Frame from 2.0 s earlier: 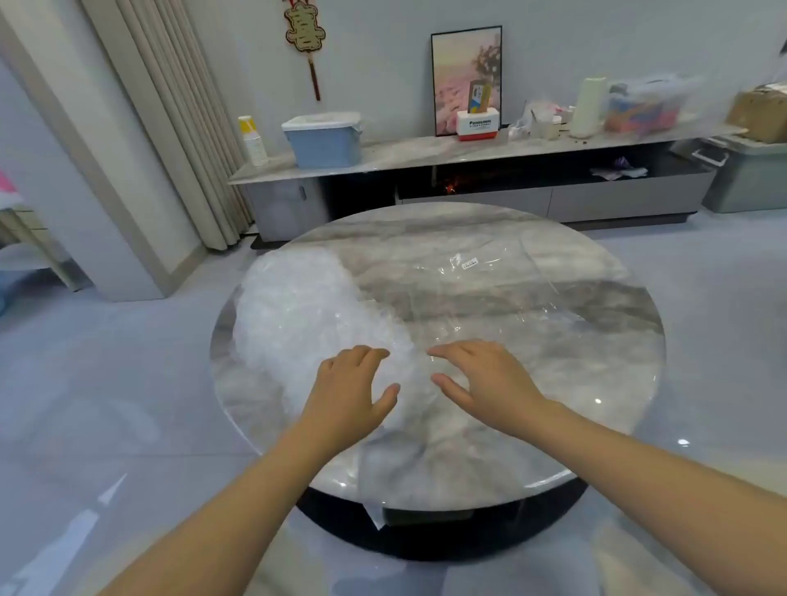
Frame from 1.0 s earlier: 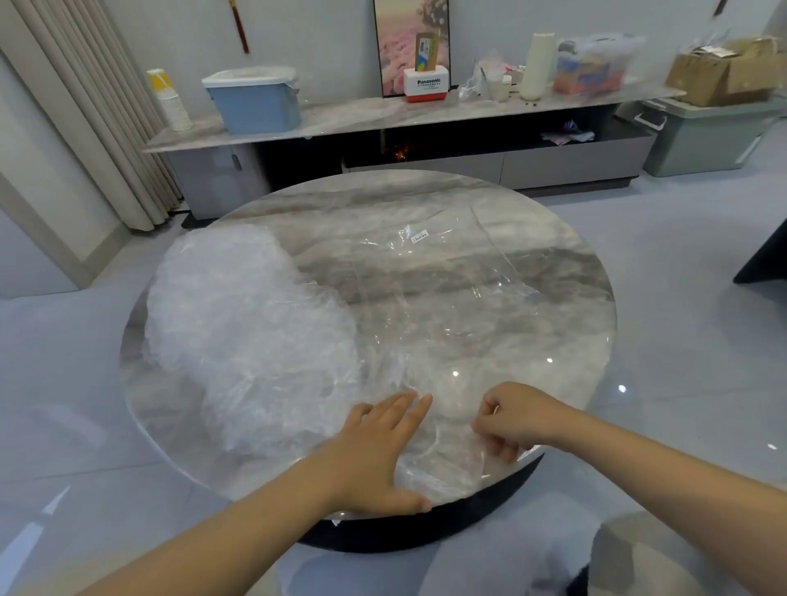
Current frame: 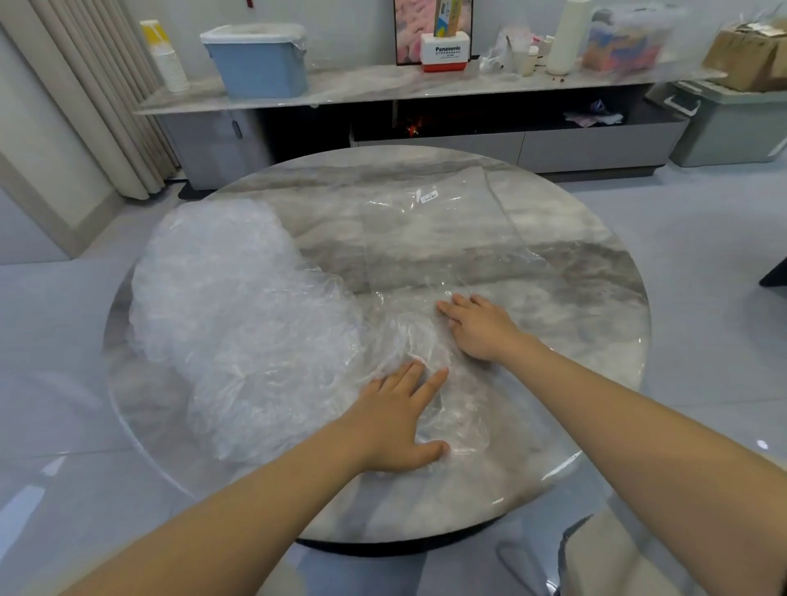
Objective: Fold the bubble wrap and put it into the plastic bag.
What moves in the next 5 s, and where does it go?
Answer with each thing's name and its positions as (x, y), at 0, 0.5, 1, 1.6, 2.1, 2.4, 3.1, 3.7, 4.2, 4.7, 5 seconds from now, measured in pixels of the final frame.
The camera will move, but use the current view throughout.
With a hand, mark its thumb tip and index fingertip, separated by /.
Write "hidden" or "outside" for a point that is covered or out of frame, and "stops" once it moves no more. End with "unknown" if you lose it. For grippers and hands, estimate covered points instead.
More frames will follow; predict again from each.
clear bubble wrap piece: (424, 379) (461, 415) (456, 433) (472, 417) (469, 412) (464, 417) (473, 429) (472, 450) (466, 446) (467, 426) (471, 423)
left hand: (449, 439)/(449, 361) (494, 487)/(498, 397) (443, 519)/(457, 422) (458, 441)/(473, 428) (411, 383)/(407, 406) (413, 382)/(406, 390) (481, 423)/(466, 368) (483, 481)/(472, 390) (449, 502)/(481, 415) (452, 396)/(432, 423) (460, 379)/(439, 364)
right hand: (451, 316)/(437, 295) (505, 422)/(476, 403) (516, 513)/(482, 428) (515, 442)/(516, 446) (510, 401)/(532, 422) (506, 415)/(532, 420) (504, 454)/(517, 473) (510, 455)/(471, 431) (491, 437)/(487, 435) (472, 427)/(488, 430) (487, 410)/(494, 426)

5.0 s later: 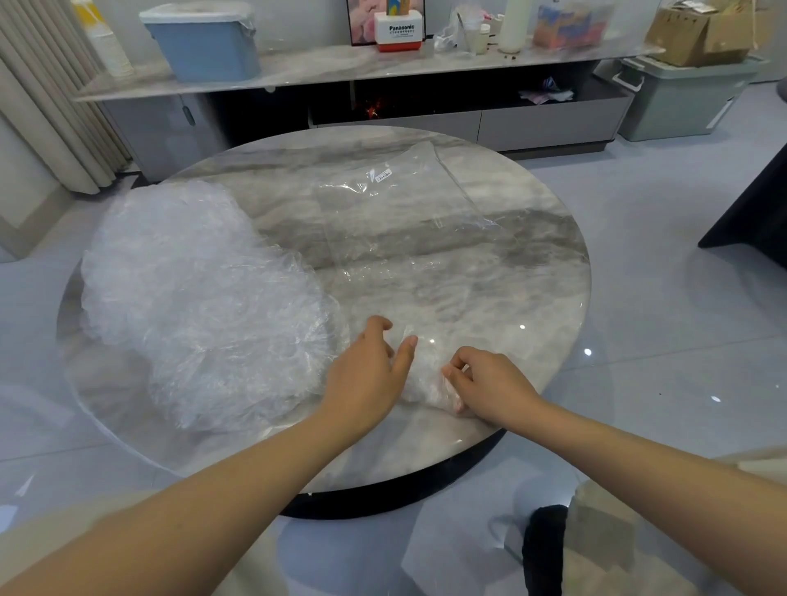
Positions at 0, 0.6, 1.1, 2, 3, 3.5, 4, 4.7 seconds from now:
clear bubble wrap piece: (425, 375) (442, 382) (437, 382) (431, 384) (447, 385) (445, 378) (424, 295) (419, 264)
left hand: (412, 334)/(394, 324) (442, 412)/(447, 355) (437, 411)/(437, 351) (415, 370)/(413, 384) (448, 423)/(443, 359) (430, 390)/(416, 375) (408, 297)/(407, 287) (399, 263)/(378, 221)
right hand: (441, 363)/(449, 377) (457, 374)/(452, 374) (466, 409)/(452, 409) (433, 367)/(445, 358) (477, 392)/(453, 343) (449, 381)/(444, 334) (418, 298)/(422, 291) (436, 261)/(424, 259)

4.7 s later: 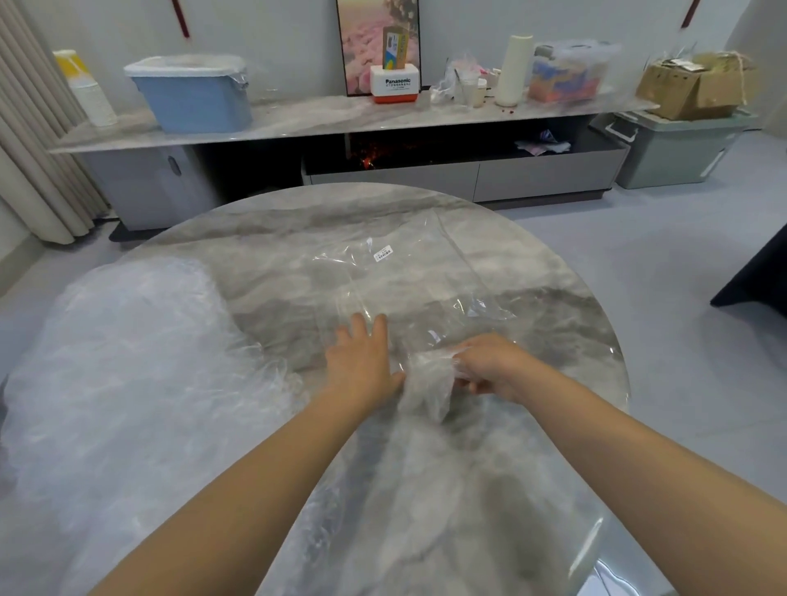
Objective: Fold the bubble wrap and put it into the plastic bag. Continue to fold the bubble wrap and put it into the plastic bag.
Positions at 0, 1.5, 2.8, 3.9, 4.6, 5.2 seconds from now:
clear bubble wrap piece: (430, 379) (418, 266) (425, 282) stops
clear bubble wrap piece: hidden hidden (295, 519) (401, 551) (441, 501) (456, 496)
left hand: (404, 365)/(379, 313) (383, 369)/(382, 355) outside/(301, 504) outside/(389, 582) (411, 560)/(435, 532) (402, 469)/(393, 487)
right hand: (449, 369)/(435, 365) (413, 273)/(427, 255) (384, 567)/(359, 481) (502, 589)/(507, 595) (563, 559)/(514, 528) (497, 485)/(513, 497)

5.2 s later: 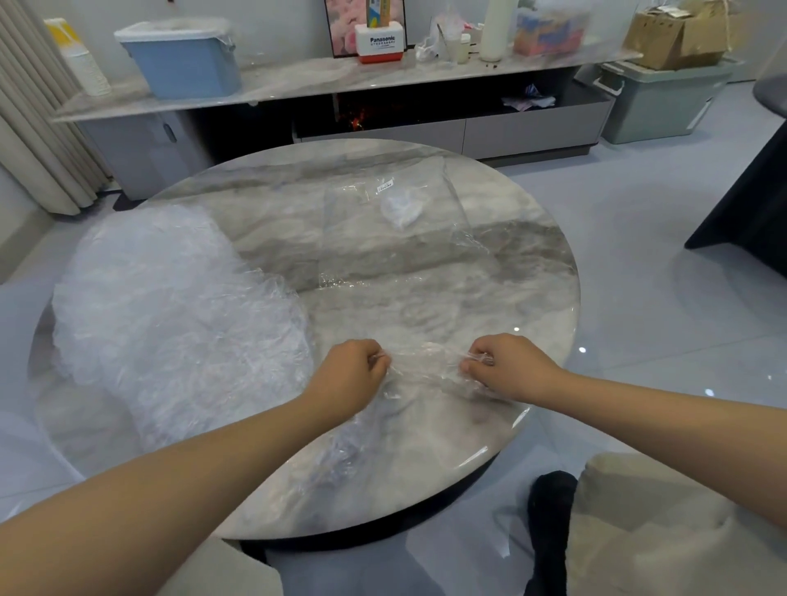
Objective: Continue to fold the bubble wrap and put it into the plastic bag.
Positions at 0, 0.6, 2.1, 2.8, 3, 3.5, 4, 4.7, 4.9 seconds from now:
clear bubble wrap piece: (424, 366) (448, 375) (420, 381) (442, 396) (441, 408) (437, 398) (436, 386) (444, 396) (441, 394)
left hand: (382, 350)/(376, 367) (405, 340)/(403, 325) (404, 358)/(397, 364) (441, 420)/(445, 363) (440, 429)/(446, 364) (447, 414)/(436, 392) (418, 373)/(424, 348) (445, 436)/(441, 374) (435, 384)/(435, 372)
right hand: (459, 360)/(471, 368) (488, 383)/(491, 387) (427, 383)/(455, 402) (447, 395)/(446, 362) (442, 427)/(433, 391) (453, 380)/(453, 386) (436, 381)/(445, 365) (447, 381)/(440, 364) (444, 383)/(445, 366)

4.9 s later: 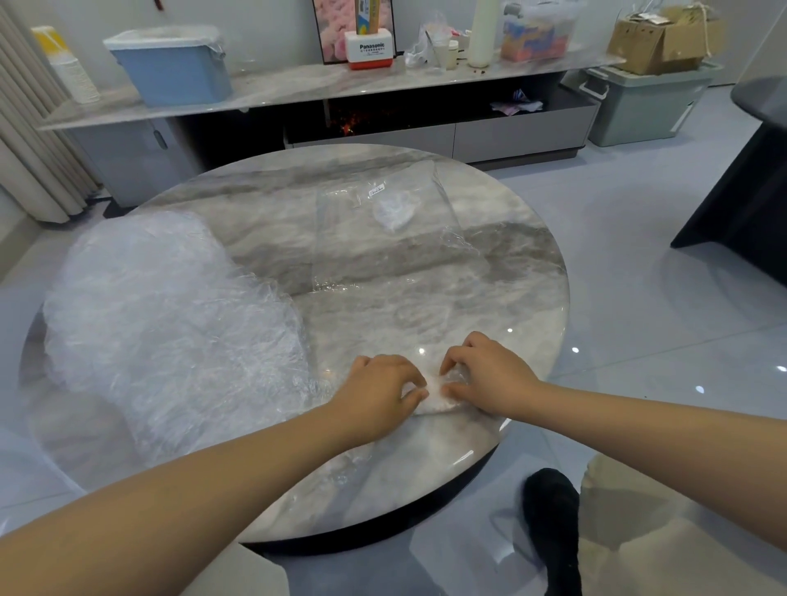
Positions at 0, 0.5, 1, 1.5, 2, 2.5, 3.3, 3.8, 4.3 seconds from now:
clear bubble wrap piece: (434, 393) (427, 342) (401, 264) (396, 253) (393, 225) (374, 209) (383, 213) stops
clear bubble wrap piece: (326, 477) (326, 477) (326, 477) (326, 477) (326, 477) (326, 477) (326, 477) (326, 477) (341, 434)
clear plastic bag with label: (386, 230) (386, 230) (386, 230) (384, 225) (371, 230) (361, 233) (355, 219) (360, 229) (360, 229)
left hand: (429, 384)/(428, 372) (423, 352)/(412, 346) (350, 264)/(365, 262) (364, 274)/(366, 243) (372, 304)/(366, 275) (390, 309)/(371, 290) (366, 297)/(350, 255) (351, 397)/(345, 367) (340, 420)/(342, 381)
right hand: (437, 382)/(438, 366) (419, 357)/(418, 345) (405, 265)/(406, 259) (402, 259)/(399, 250) (397, 229)/(397, 220) (375, 216)/(388, 195) (384, 272)/(390, 251) (393, 366)/(383, 347) (387, 412)/(379, 392)

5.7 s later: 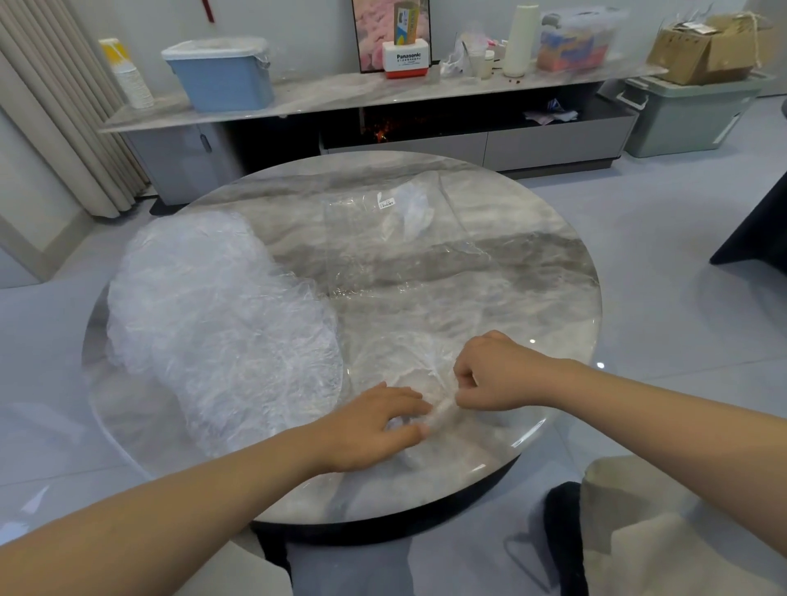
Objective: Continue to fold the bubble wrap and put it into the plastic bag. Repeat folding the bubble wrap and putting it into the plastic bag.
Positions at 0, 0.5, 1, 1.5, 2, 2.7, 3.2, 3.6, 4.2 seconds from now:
clear bubble wrap piece: (412, 383) (429, 388) (431, 383) (425, 387) (453, 388) (442, 424) (442, 426) (431, 417) (429, 417)
left hand: (436, 428)/(442, 406) (390, 397)/(393, 413) (418, 396)/(395, 381) (369, 365)/(368, 376) (415, 400)/(423, 378) (432, 403)/(431, 355) (432, 399)/(434, 342) (404, 448)/(431, 388) (427, 387)/(418, 365)
right hand: (459, 391)/(483, 392) (437, 388)/(465, 402) (462, 368)/(483, 389) (465, 380)/(498, 389) (484, 389)/(499, 399) (451, 442)/(472, 435) (476, 426)/(431, 418) (450, 421)/(445, 429) (435, 400)/(454, 426)

